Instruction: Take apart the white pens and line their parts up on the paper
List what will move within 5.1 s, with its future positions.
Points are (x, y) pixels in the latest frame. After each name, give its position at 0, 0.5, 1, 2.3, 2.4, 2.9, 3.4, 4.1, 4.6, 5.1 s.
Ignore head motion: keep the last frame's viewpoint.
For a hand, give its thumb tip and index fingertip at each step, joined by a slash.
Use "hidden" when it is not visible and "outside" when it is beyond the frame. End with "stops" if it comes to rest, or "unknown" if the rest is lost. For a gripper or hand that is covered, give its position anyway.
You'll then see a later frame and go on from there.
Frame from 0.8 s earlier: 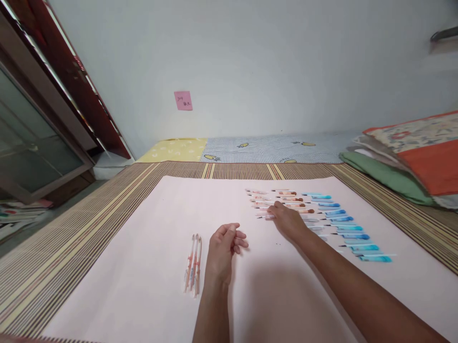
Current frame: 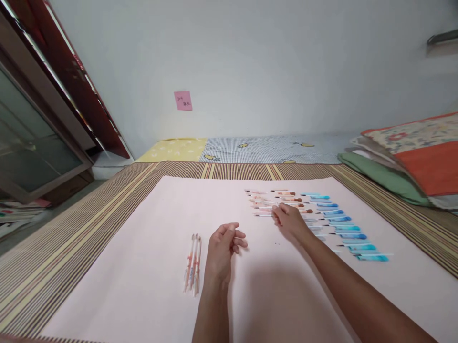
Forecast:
white pen with pink print: (198, 265) (198, 265) hidden (215, 250) (217, 248) (264, 233) (279, 233) stops
left hand: (236, 224)/(238, 226) (236, 223)/(238, 225) (223, 220)/(225, 220) (174, 227)/(173, 224) (180, 226)/(180, 222) (247, 235)/(248, 232) (257, 232)/(257, 242) (259, 233)/(254, 228) (262, 237)/(253, 228) (254, 228)/(251, 240)
right hand: (274, 206)/(277, 218) (275, 216)/(275, 218) (278, 216)/(275, 218) (231, 263)/(226, 260) (234, 256)/(230, 257) (280, 227)/(280, 233) (270, 230)/(266, 235) (273, 229)/(268, 232) stops

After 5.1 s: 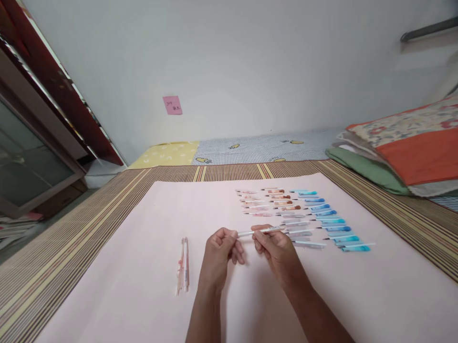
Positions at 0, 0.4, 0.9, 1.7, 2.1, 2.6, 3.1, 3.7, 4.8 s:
white pen with pink print: (259, 232) (257, 226) (255, 230) (267, 224) (256, 231) (256, 229) (246, 243) (259, 221) (259, 219)
left hand: (239, 229)/(238, 240) (231, 225)/(234, 240) (241, 234)/(237, 231) (233, 230)/(228, 228) (233, 228)/(235, 228) (237, 231)/(234, 228) (245, 238)/(241, 239) (231, 228)/(232, 230) (231, 227)/(232, 230)
right hand: (255, 231)/(252, 229) (266, 224)/(265, 225) (261, 225)/(259, 226) (279, 220)/(279, 220) (261, 225)/(260, 228) (276, 219)/(269, 218) (250, 244)/(243, 244) (262, 221)/(257, 222) (270, 205)/(269, 219)

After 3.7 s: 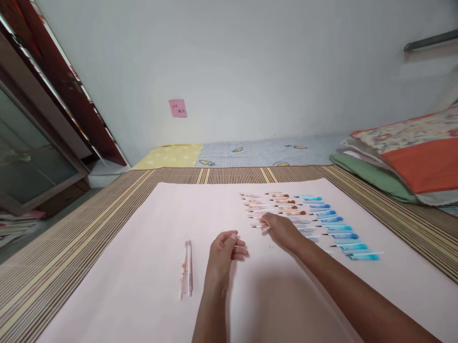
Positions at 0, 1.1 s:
right hand: (266, 225)/(261, 227) (275, 209)/(274, 223)

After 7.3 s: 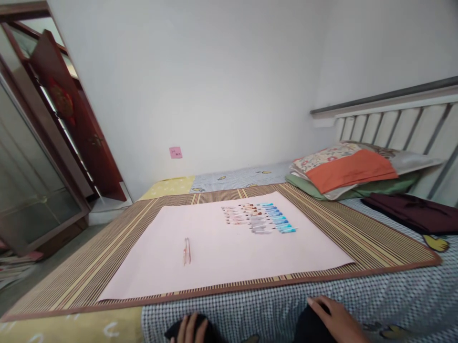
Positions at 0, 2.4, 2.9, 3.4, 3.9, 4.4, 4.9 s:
white patterned pen: (189, 251) (189, 251) (189, 251) (189, 251) (189, 246) (205, 240) (213, 233)
white pen with orange print: (185, 252) (185, 252) (185, 252) (185, 252) (186, 246) (203, 238) (211, 229)

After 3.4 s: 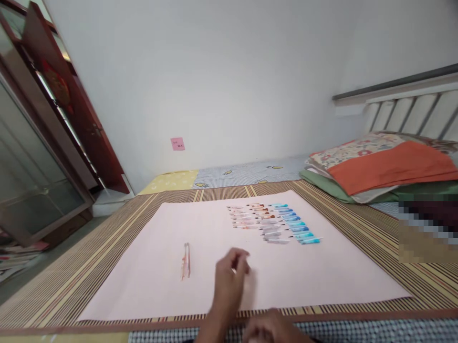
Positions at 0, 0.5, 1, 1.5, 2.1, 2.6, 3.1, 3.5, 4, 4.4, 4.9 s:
white patterned pen: (188, 260) (188, 252) (207, 245) (216, 239) (228, 236) (240, 237) (244, 234) (243, 231) stops
white pen with orange print: (184, 262) (184, 253) (204, 245) (213, 237) (224, 238) (206, 237) (210, 230) stops
left hand: (238, 253)/(242, 258) (188, 256)/(185, 257) (207, 251)/(202, 243) (219, 236)/(217, 240) (232, 236)/(229, 239) (213, 241)/(204, 237) (230, 235)/(228, 232) (237, 236)/(236, 235) (230, 229)/(235, 243) (231, 228)/(235, 241) (229, 227)/(235, 238)
right hand: (248, 322)/(243, 327) (248, 260)/(244, 263) (252, 243)/(247, 247) (257, 246)/(251, 249) (234, 242)/(231, 241) (244, 238)/(242, 240) (249, 225)/(251, 233) (242, 227)/(242, 233) stops

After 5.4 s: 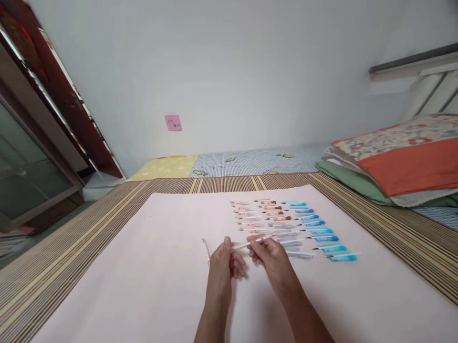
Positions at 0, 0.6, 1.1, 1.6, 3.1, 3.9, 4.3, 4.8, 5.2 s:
white patterned pen: (253, 242) (252, 240) (251, 237) (253, 239) (251, 243) (244, 255) (253, 241) (255, 241) (253, 237)
left hand: (233, 237)/(239, 246) (231, 236)/(235, 255) (234, 238)/(235, 252) (239, 245)/(233, 244) (242, 246)/(236, 241) (247, 253)/(244, 253) (231, 239)/(228, 241) (222, 235)/(222, 238) (217, 235)/(218, 237)
right hand: (250, 239)/(248, 244) (257, 235)/(253, 236) (261, 234)/(259, 236) (263, 231)/(264, 236) (257, 237)/(258, 241) (252, 255)/(248, 262) (257, 240)/(255, 244) (258, 239)/(251, 239) (257, 238)/(251, 239)

